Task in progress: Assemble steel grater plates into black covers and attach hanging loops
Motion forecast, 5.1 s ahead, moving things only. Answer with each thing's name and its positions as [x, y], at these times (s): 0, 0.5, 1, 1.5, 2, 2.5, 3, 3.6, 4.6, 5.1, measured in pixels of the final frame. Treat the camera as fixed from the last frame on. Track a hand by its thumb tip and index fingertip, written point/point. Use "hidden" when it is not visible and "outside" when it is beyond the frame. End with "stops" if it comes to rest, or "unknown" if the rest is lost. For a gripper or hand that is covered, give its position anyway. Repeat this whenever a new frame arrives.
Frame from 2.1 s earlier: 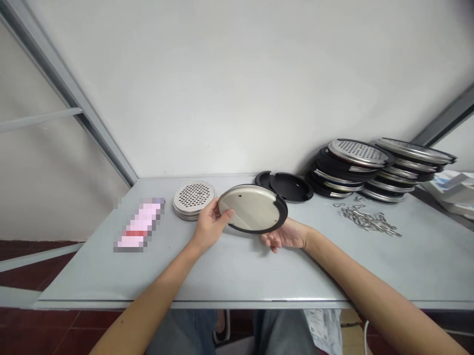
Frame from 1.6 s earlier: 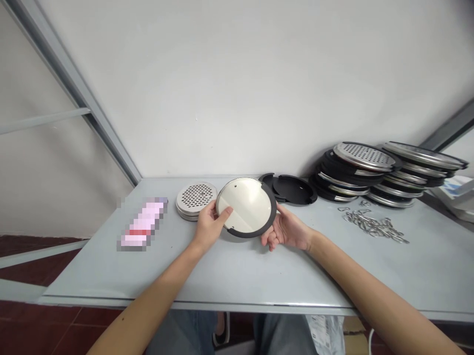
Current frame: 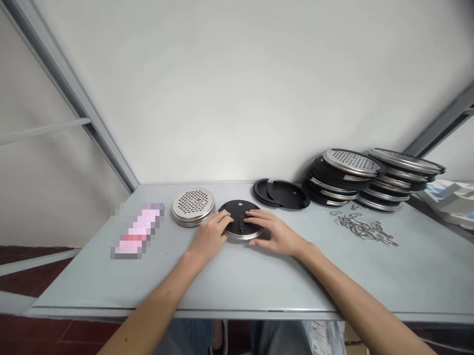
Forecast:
steel plate fitted in black cover: [241, 219] [235, 212] [232, 205] [234, 195] stops
round black plastic cover: [288, 194] [288, 194] [288, 194] [287, 193] [287, 191] [270, 191] [263, 214] [246, 237] [255, 242] [262, 229]
perforated steel plate with plain back: [193, 205] [193, 205] [193, 205] [193, 205] [193, 205] [193, 205] [193, 205] [193, 203] [206, 205] [213, 205]
left hand: [221, 230]/[235, 223] [231, 230]/[235, 215] [239, 237]/[236, 213] [238, 228]/[236, 211] [227, 215]/[230, 207] [241, 236]/[237, 214] [226, 213]/[237, 204] [200, 212]/[202, 202] [213, 219]/[215, 203] [216, 221]/[221, 203]
right hand: [252, 247]/[244, 220] [251, 232]/[242, 217] [252, 220]/[247, 205] [292, 193]/[291, 188] [303, 197]/[301, 195] [291, 192]/[287, 185] [280, 205]/[273, 197] [262, 225]/[253, 221] [265, 218]/[261, 214] [269, 208]/[266, 204]

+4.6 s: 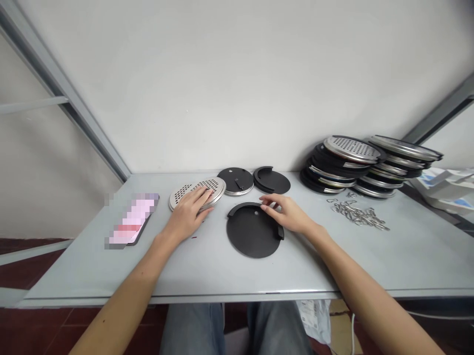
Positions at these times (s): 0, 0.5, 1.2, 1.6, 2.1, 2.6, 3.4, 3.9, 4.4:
round black plastic cover: [255, 230] [261, 216] [258, 208] [254, 208] [252, 211] [251, 211] [271, 210] [269, 193] [253, 199]
perforated steel plate with plain back: [204, 193] [211, 193] [233, 210] [238, 213] [237, 214] [237, 213] [244, 214] [213, 190] [221, 203]
left hand: [211, 208]/[213, 191] [215, 210]/[220, 191] [233, 233]/[242, 217] [236, 236]/[246, 221] [238, 237]/[247, 221] [239, 237]/[247, 220] [231, 234]/[243, 217] [189, 189]/[199, 183] [199, 192]/[208, 193]
right hand: [264, 206]/[260, 202] [269, 196]/[265, 192] [267, 196]/[264, 191] [262, 198]/[259, 193] [260, 199]/[256, 193] [258, 199]/[254, 193] [277, 191]/[273, 193] [288, 186]/[283, 177] [269, 194]/[266, 182]

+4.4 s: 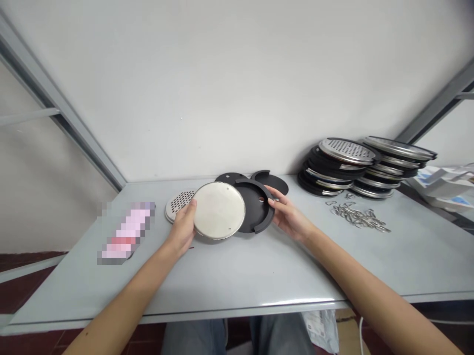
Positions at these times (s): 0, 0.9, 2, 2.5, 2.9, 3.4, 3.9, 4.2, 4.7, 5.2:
round black plastic cover: [250, 206] [236, 219] [239, 224] [237, 226] [236, 226] [235, 223] [235, 220] [235, 224] [238, 228] [241, 225]
perforated steel plate with plain back: [218, 210] [229, 222] hidden hidden hidden hidden hidden hidden hidden hidden
left hand: [195, 200]/[204, 200] [202, 205]/[207, 203] [222, 228]/[219, 203] [231, 249]/[229, 215] [232, 249]/[225, 206] [231, 243]/[218, 202] [231, 241]/[220, 201] [228, 242]/[222, 205] [233, 255]/[227, 207] [231, 248]/[222, 206]
right hand: [266, 200]/[262, 188] [250, 212]/[244, 196] [255, 237]/[238, 232] [251, 258]/[238, 223] [259, 252]/[248, 205] [258, 251]/[251, 200] [256, 249]/[252, 196] [256, 251]/[251, 198] [257, 234]/[249, 209] [256, 221]/[251, 207]

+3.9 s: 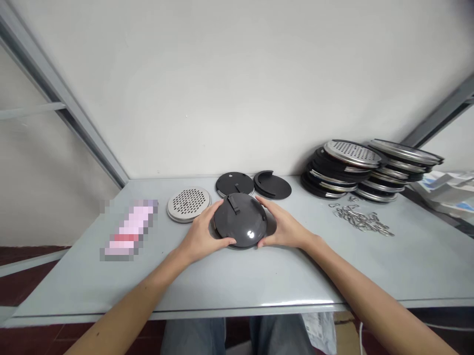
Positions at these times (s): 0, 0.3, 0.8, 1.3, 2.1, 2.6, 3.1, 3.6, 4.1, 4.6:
round black plastic cover: [241, 220] [240, 224] [243, 228] [247, 225] [252, 225] [257, 225] [249, 209] [237, 182] stops
round black plastic cover: [273, 185] [273, 185] [273, 185] [273, 185] [273, 185] [273, 185] [273, 185] [273, 185] [276, 186] [259, 183]
perforated steel plate with orange printed back: [189, 204] [189, 204] [189, 204] [189, 204] [189, 204] [189, 204] [189, 204] [189, 204] [191, 204] [207, 216]
left hand: [234, 240]/[223, 201] [231, 242]/[226, 205] [236, 255]/[231, 206] [234, 248]/[225, 205] [231, 243]/[230, 208] [244, 256]/[236, 211] [237, 229]/[225, 191] [232, 197]/[227, 175] [208, 213]/[198, 193] [213, 215]/[212, 197]
right hand: [259, 249]/[256, 196] [259, 252]/[255, 198] [260, 234]/[252, 209] [260, 221]/[254, 207] [260, 222]/[255, 203] [264, 212]/[260, 204] [261, 200]/[257, 193] [240, 174]/[241, 168] [268, 197]/[265, 190] [262, 207]/[256, 196]

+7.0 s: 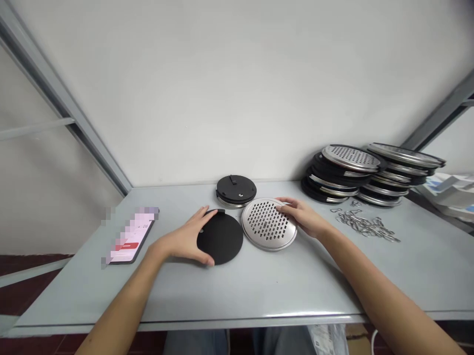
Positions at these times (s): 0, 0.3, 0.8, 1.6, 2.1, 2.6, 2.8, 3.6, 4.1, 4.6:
round black plastic cover: [219, 237] [227, 238] [231, 231] [217, 230] [220, 231] [225, 230] [225, 231] [231, 223] [234, 222] [234, 227]
perforated steel plate with orange printed back: [269, 224] [274, 219] [267, 203] [242, 229] [240, 228] [240, 228] [239, 228] [259, 222] [257, 215] [255, 230]
left hand: [211, 264]/[215, 210] [228, 253]/[226, 214] [227, 257]/[221, 206] [220, 261]/[219, 207] [222, 261]/[222, 206] [225, 263]/[224, 207] [225, 262]/[223, 207] [217, 228]/[222, 220] [218, 223]/[219, 220] [223, 229]/[228, 222]
right hand: [276, 206]/[273, 200] [282, 203]/[277, 195] [285, 203]/[279, 195] [265, 238]/[253, 236] [265, 250]/[257, 211] [263, 251]/[252, 214] [262, 251]/[253, 214] [267, 232]/[256, 221] [270, 229]/[268, 230] [268, 251]/[255, 232]

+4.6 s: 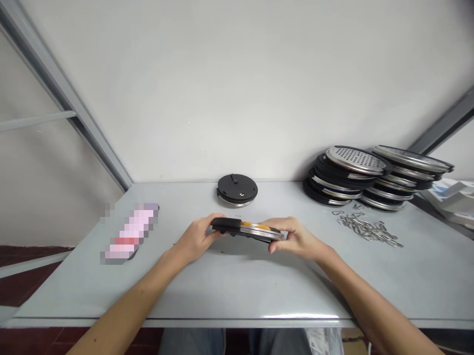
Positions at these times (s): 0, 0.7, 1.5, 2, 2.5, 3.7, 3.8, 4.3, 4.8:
round black plastic cover: [234, 227] [239, 236] [238, 237] [237, 235] [238, 235] [255, 228] [262, 221] [281, 184] [282, 190]
perforated steel plate with orange printed back: [256, 231] [244, 237] [242, 237] [241, 236] [242, 236] [255, 229] [262, 222] [280, 185] hidden
left hand: [223, 228]/[229, 220] [218, 251]/[224, 212] [226, 261]/[223, 212] [222, 263]/[224, 212] [223, 263]/[225, 213] [224, 231]/[223, 217] [222, 229]/[222, 217] stops
right hand: [268, 251]/[255, 232] [270, 261]/[256, 214] unknown

